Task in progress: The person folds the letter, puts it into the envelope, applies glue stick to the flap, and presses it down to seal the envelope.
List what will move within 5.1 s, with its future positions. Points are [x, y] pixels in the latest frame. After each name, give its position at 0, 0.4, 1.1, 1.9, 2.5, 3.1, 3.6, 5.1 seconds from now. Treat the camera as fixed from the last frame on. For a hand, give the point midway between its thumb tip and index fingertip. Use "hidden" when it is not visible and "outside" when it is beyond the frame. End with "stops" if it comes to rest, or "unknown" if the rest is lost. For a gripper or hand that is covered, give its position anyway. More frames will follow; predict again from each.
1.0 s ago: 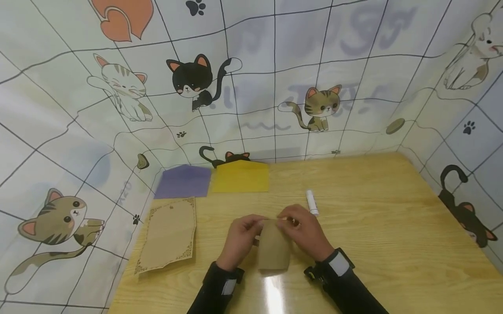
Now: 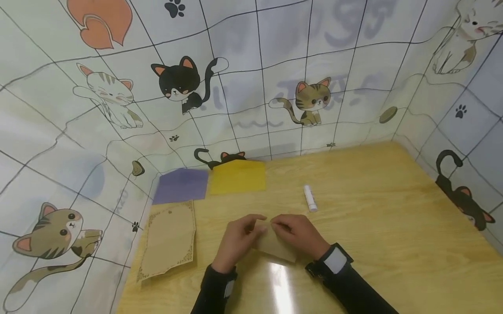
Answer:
brown letter paper with ornate border: [276, 245] [261, 229] [274, 243] [265, 216] [284, 202] [279, 202] [281, 201] hidden
yellow envelope: [237, 178] [237, 178] [238, 181] [249, 241] [264, 230] [258, 218] [260, 217] [259, 211]
left hand: [267, 224] [249, 216] [255, 192] [238, 228] [252, 219] [250, 215] [254, 221] [255, 223]
right hand: [276, 224] [283, 218] [291, 233] [283, 226] [296, 215] [292, 217] [293, 210] [294, 211]

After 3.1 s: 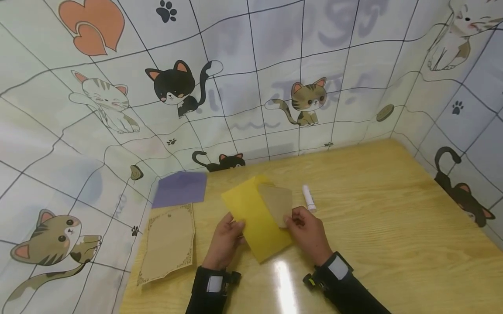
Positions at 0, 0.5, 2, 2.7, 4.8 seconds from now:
yellow envelope: [256, 220] [258, 219] [257, 213] [267, 222] [268, 209]
white glue stick: [309, 198] [309, 198] [309, 198] [309, 198] [262, 225]
left hand: [249, 217] [253, 223] [252, 224] [237, 234] [268, 230]
right hand: [290, 218] [291, 211] [292, 212] [298, 218] [320, 213]

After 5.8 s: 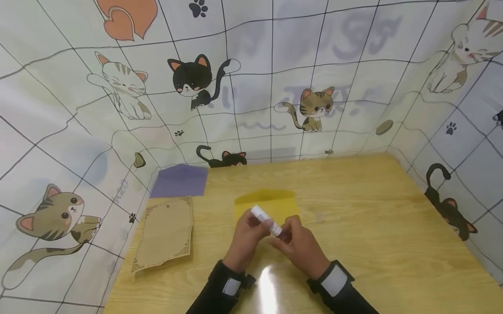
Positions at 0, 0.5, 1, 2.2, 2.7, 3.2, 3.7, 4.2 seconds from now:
white glue stick: [266, 221] [267, 222] [271, 223] [284, 214] [273, 197] [284, 196] [277, 196] [269, 199]
left hand: [275, 221] [275, 220] [277, 222] [275, 221] [263, 227] stops
right hand: [279, 234] [278, 236] [281, 237] [281, 211] [271, 198] [281, 198] [276, 198] [268, 202]

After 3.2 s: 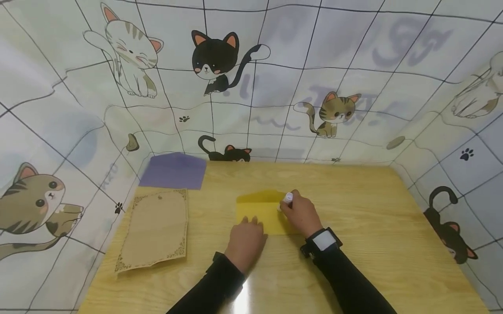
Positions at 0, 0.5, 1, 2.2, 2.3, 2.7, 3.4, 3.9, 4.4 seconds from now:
yellow envelope: [266, 213] [265, 213] [264, 213] [280, 215] stops
white glue stick: [287, 200] [280, 199] [272, 202] [282, 223] [281, 222] [284, 223] [287, 226] [289, 224] [291, 228]
left hand: [267, 232] [267, 232] [267, 233] [297, 225] [296, 225] [297, 227] [297, 226] [301, 227] [301, 231]
right hand: [288, 204] [283, 202] [274, 206] [297, 240] [296, 242] [299, 240] [301, 235] [305, 235] [298, 238]

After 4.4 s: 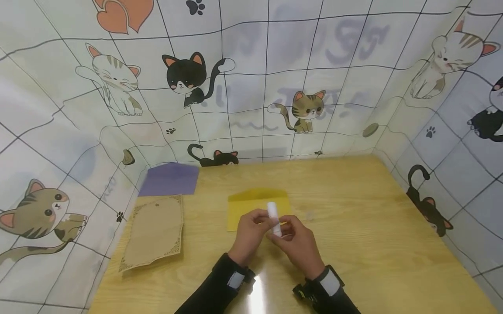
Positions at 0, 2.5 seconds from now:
white glue stick: [274, 219] [312, 211]
left hand: [280, 219] [247, 213]
right hand: [278, 226] [273, 209]

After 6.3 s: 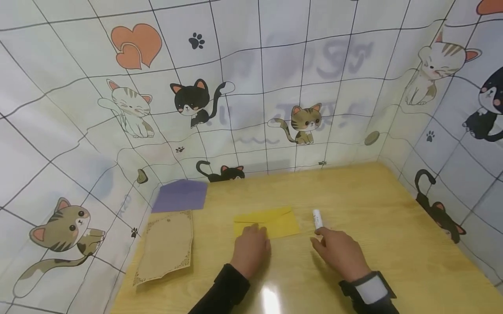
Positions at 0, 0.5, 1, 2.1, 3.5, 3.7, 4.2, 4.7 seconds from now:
yellow envelope: [266, 223] [245, 211] [246, 196] [249, 189] stops
white glue stick: [317, 221] [317, 221] [317, 221] [320, 219] [280, 225] [279, 225] [284, 227] [282, 232]
clear glue stick cap: [327, 225] [327, 225] hidden hidden hidden hidden [298, 225] [290, 230]
left hand: [267, 235] [260, 227] [254, 212] [259, 204] [285, 225] [286, 225] [288, 228] [288, 233]
right hand: [312, 236] [333, 253] [325, 239] [325, 225] unknown

